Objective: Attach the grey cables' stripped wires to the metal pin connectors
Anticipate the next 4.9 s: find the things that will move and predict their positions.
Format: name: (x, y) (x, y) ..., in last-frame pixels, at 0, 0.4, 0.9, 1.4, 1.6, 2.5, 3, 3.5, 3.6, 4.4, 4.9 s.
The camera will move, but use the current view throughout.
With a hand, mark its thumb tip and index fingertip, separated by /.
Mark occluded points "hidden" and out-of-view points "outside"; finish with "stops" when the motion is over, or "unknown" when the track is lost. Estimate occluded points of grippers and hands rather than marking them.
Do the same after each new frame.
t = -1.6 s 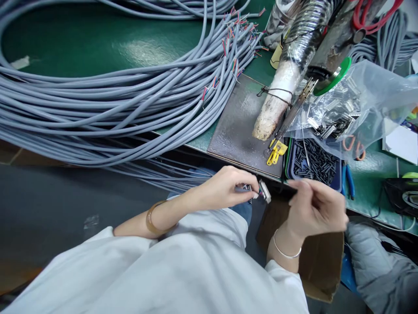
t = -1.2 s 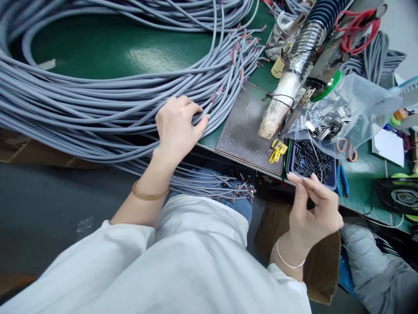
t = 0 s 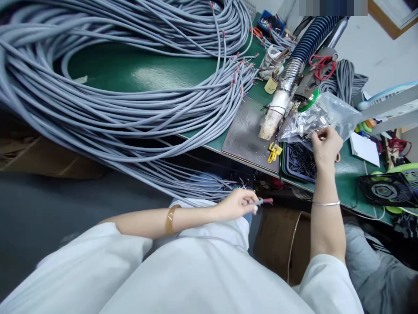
grey cable with stripped coloured wires: (257, 203) (256, 161) (259, 162) (262, 164) (265, 168) (260, 166) (261, 167) (261, 170) (258, 167) (258, 156) (259, 152)
metal pin connector: hidden (322, 176) (272, 168) (283, 161) (278, 161) (279, 162) (276, 165) (275, 165) (278, 165) (270, 154) (272, 150)
left hand: (261, 210)/(259, 206) (263, 159)/(265, 158) (270, 167)/(269, 164) (269, 164)/(272, 164) (271, 169)/(272, 167) (267, 167)/(262, 167) (266, 169)/(262, 169) (269, 172)/(260, 172) (267, 170)/(258, 170) (267, 157)/(261, 156) (269, 152)/(263, 152)
right hand: (315, 133)/(319, 136) (320, 172)/(330, 178) (275, 171)/(276, 176) (282, 170)/(281, 170) (274, 169)/(274, 166) (281, 171)/(279, 171) (279, 173)/(280, 173) (280, 172)/(281, 173) (280, 171)/(281, 174) (271, 162)/(272, 168) (272, 158)/(273, 163)

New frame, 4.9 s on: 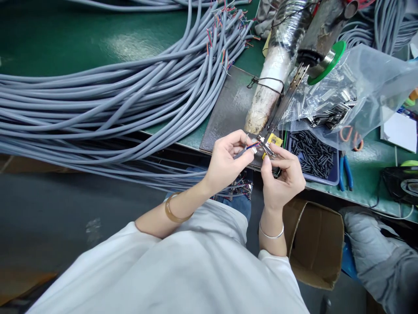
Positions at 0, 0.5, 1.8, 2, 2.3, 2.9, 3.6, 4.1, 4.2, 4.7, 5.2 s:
grey cable with stripped coloured wires: (246, 151) (244, 152) (246, 152) (246, 152) (246, 154) (247, 166) (246, 170) (246, 168) (246, 168) (244, 172) (246, 169)
metal pin connector: (265, 147) (264, 150) (265, 149) (265, 149) (264, 152) (259, 167) (259, 167) (256, 167) (255, 169) (257, 167) (256, 171)
thin silver solder wire: hidden hidden hidden hidden hidden (290, 161) (280, 155) (282, 158) (282, 158) (281, 164) (295, 160)
left hand: (259, 151)/(251, 150) (258, 153)/(251, 152) (255, 153)/(252, 153) (255, 154)/(253, 153) (254, 156)/(251, 155) (255, 167)/(252, 161) (255, 174)/(251, 167) (254, 170)/(259, 163) (254, 171)/(259, 165) (251, 174)/(248, 168) (253, 172)/(244, 166)
right hand: (264, 158)/(266, 164) (264, 161)/(265, 168) (264, 156)/(265, 162) (262, 156)/(264, 161) (262, 160)/(264, 166) (289, 178)/(291, 169) (261, 176)/(263, 160) (256, 176)/(258, 163) (257, 175)/(257, 167) (249, 182)/(248, 178) (320, 199)/(334, 196)

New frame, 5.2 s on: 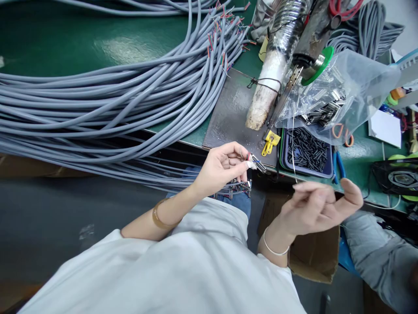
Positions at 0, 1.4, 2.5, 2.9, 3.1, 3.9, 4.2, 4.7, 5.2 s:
grey cable with stripped coloured wires: (248, 162) (249, 163) (249, 155) (250, 149) (249, 147) (249, 147) (249, 147) (248, 151) (250, 146)
metal pin connector: (258, 164) (261, 159) (261, 152) (262, 144) (262, 143) (262, 143) (264, 144) (262, 146) (264, 141)
left hand: (255, 164)/(246, 160) (257, 166)/(250, 163) (260, 156)/(247, 157) (261, 147)/(250, 149) (260, 145)/(250, 147) (257, 148)/(251, 148) (257, 147)/(253, 147) (257, 150)/(252, 150) (258, 146)/(253, 146)
right hand: (317, 186)/(329, 182) (265, 166)/(269, 171) (261, 164)/(263, 166) (261, 159)/(264, 163) (262, 156)/(264, 161) (262, 156)/(264, 159) (262, 156)/(264, 158) (262, 157)/(265, 161) (263, 152)/(265, 155)

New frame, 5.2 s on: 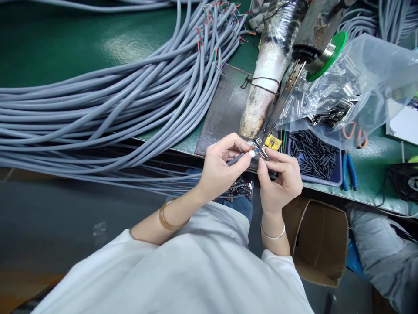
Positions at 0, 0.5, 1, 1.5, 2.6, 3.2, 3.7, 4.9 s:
grey cable with stripped coloured wires: (245, 155) (245, 160) (240, 163) (240, 168) (243, 175) (246, 180) stops
metal pin connector: (261, 149) (260, 154) (253, 173) (256, 171) (259, 174) (257, 176) (258, 173) hidden
left hand: (254, 155)/(248, 155) (253, 160)/(248, 159) (245, 167)/(250, 159) (245, 170)/(245, 170) (251, 181)/(248, 175) (251, 187)/(249, 183) (249, 183)/(253, 183) (256, 185)/(261, 181)
right hand: (260, 160)/(262, 164) (260, 165)/(262, 170) (263, 171)/(269, 178) (265, 175)/(268, 181) (268, 180)/(267, 173) (256, 179)/(254, 180) (262, 171)/(261, 173) (259, 185)/(256, 187)

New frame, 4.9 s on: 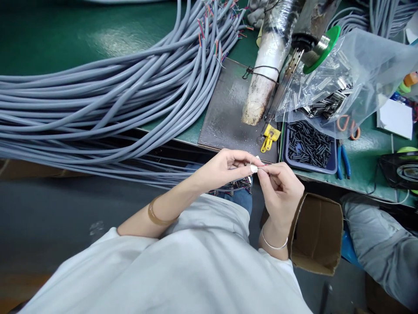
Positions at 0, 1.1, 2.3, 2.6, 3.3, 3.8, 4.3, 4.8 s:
grey cable with stripped coloured wires: (251, 167) (245, 164) (246, 145) stops
metal pin connector: hidden (257, 166) (257, 138) (259, 137) (259, 135) (259, 136) (260, 140) (262, 135)
left hand: (258, 170)/(262, 168) (256, 165)/(246, 163) (255, 146)/(246, 144) (258, 142)/(248, 141) (257, 144)/(248, 141) (254, 146)/(248, 143) (254, 149)/(248, 146) (259, 143)/(250, 141)
right hand: (261, 171)/(258, 173) (315, 180)/(312, 178) (262, 154)/(263, 158) (263, 150)/(265, 153) (263, 148)/(263, 150) (271, 149)/(273, 149) (272, 156)/(274, 153) (270, 149)/(271, 146)

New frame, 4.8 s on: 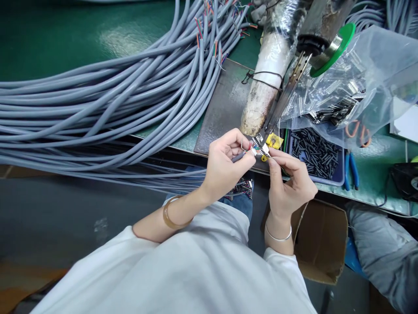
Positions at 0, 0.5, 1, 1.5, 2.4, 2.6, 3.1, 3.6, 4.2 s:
grey cable with stripped coloured wires: (246, 154) (245, 154) (247, 155) (247, 155) (249, 154) (248, 153) (248, 153) (249, 156) (226, 204)
metal pin connector: (262, 146) (260, 148) (261, 148) (260, 150) (260, 149) (260, 148) (261, 147) (261, 151) (247, 206)
thin silver solder wire: hidden (285, 153) hidden hidden hidden hidden hidden hidden (290, 185)
left hand: (258, 154)/(249, 152) (253, 157)/(248, 154) (256, 156)/(249, 154) (257, 156)/(249, 153) (258, 156)/(249, 154) (257, 154)/(249, 154) (259, 153)/(250, 153) (258, 159)/(249, 157) (239, 207)/(233, 190)
right hand: (271, 160)/(271, 158) (302, 173)/(317, 168) (265, 164)/(267, 166) (265, 166)/(267, 168) (264, 166)/(264, 169) (264, 164)/(264, 167) (263, 163)/(264, 164) (267, 169)/(270, 172) (250, 211)/(252, 219)

